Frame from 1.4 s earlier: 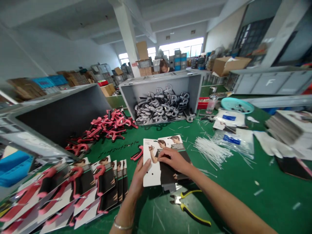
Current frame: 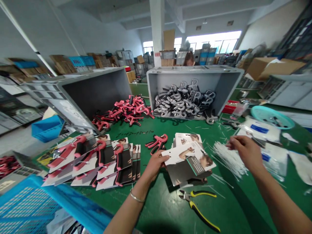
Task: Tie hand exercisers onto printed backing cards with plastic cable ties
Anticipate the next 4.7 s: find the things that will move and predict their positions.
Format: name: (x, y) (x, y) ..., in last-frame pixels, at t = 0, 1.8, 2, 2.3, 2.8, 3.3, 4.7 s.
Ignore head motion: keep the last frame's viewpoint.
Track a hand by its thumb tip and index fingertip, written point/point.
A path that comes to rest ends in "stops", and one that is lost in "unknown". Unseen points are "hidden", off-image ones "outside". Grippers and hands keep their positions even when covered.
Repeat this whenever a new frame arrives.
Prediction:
printed backing card: (183, 164) hidden (177, 167) (179, 166) (178, 166) (178, 166) (184, 160)
white cable tie: (225, 144) hidden hidden (176, 148) (173, 149) (172, 151) (180, 164)

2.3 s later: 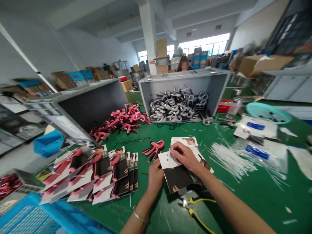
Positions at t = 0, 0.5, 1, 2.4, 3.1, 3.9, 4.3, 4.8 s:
printed backing card: (175, 171) (175, 171) (176, 171) (180, 164) (186, 165) (189, 167) stops
pink and black hand exerciser: (157, 149) (157, 149) (157, 149) (157, 149) (158, 148) (188, 166) (186, 160) (188, 160)
white cable tie: (171, 153) (168, 155) (168, 156) (175, 169) (189, 175) hidden hidden (185, 168)
left hand: (170, 164)/(171, 158) (168, 165)/(169, 159) (169, 168)/(170, 163) (163, 161)/(163, 159) (155, 150)/(154, 152) (183, 171)/(181, 176) (183, 167)/(180, 169) (187, 165)/(182, 169)
right hand: (172, 151)/(172, 152) (170, 154)/(166, 153) (171, 156)/(166, 157) (200, 144)/(196, 141) (192, 160)/(188, 159) (194, 169)/(200, 173) (192, 169)/(196, 166) (198, 167)/(199, 167)

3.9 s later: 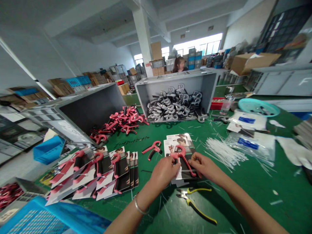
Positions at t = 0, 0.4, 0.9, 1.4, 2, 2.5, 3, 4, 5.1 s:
pink and black hand exerciser: (181, 158) (179, 153) (181, 153) (185, 157) (188, 155) (185, 155) (185, 155) (182, 153) (181, 156)
white cable tie: hidden hidden (179, 160) (179, 153) (185, 150) (183, 152) (183, 152) (179, 163) (179, 165)
left hand: (178, 164)/(176, 168) (177, 160)/(175, 162) (180, 157)/(177, 162) (178, 147)/(180, 145) (183, 151)/(184, 152) (182, 151)/(183, 151) (182, 152)/(184, 153) (176, 169)/(175, 168) (177, 167)/(178, 166)
right hand: (187, 160)/(193, 164) (186, 161)/(189, 159) (190, 158)/(192, 159) (192, 161)/(190, 162) (187, 149)/(187, 154) (185, 155)/(183, 158) (184, 154)/(184, 158) (185, 172)/(183, 173) (181, 168)/(181, 169)

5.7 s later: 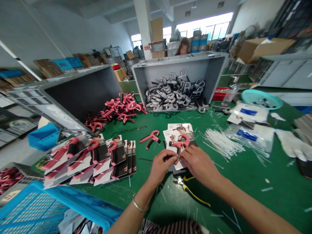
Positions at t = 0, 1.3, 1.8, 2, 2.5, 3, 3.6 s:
printed backing card: (179, 149) (179, 149) (171, 161) (153, 158) (166, 158) (167, 156) (163, 153)
pink and black hand exerciser: (181, 146) (184, 145) (169, 157) (154, 154) (168, 155) (167, 154) (162, 148)
yellow-handled cutters: (186, 185) (186, 185) (189, 175) (190, 171) (194, 160) (186, 156) (183, 166)
white cable tie: (178, 155) (181, 154) (166, 160) (152, 156) (168, 159) (167, 156) hidden
left hand: (177, 158)/(177, 158) (172, 161)/(173, 155) (160, 163)/(166, 161) (148, 163)/(153, 160) (162, 162)/(163, 160) (161, 161)/(162, 158) (154, 153)/(161, 155)
right hand: (182, 157)/(181, 158) (194, 155)/(193, 156) unknown

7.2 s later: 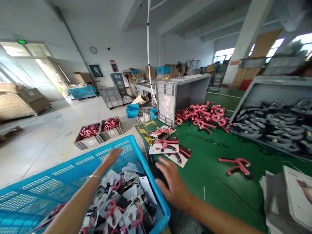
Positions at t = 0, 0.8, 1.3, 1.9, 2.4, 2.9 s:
pink and black hand exerciser: (238, 166) (238, 166) (238, 166) (244, 169) (249, 169) (249, 169)
printed backing card: (301, 197) (301, 197) (301, 197) (301, 197) (309, 216) (304, 215)
left hand: (129, 144)/(127, 147) (96, 148)/(88, 152) (212, 171)/(212, 170) (268, 182)/(266, 177) outside/(299, 201) (297, 208)/(280, 187)

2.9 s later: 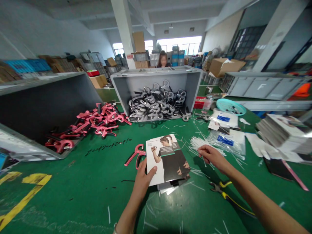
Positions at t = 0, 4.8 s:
printed backing card: (167, 159) (154, 165)
white cable tie: (203, 158) (145, 165)
left hand: (155, 167)/(150, 156) (133, 166)/(138, 161)
right hand: (199, 150)/(198, 152) (146, 166)/(145, 166)

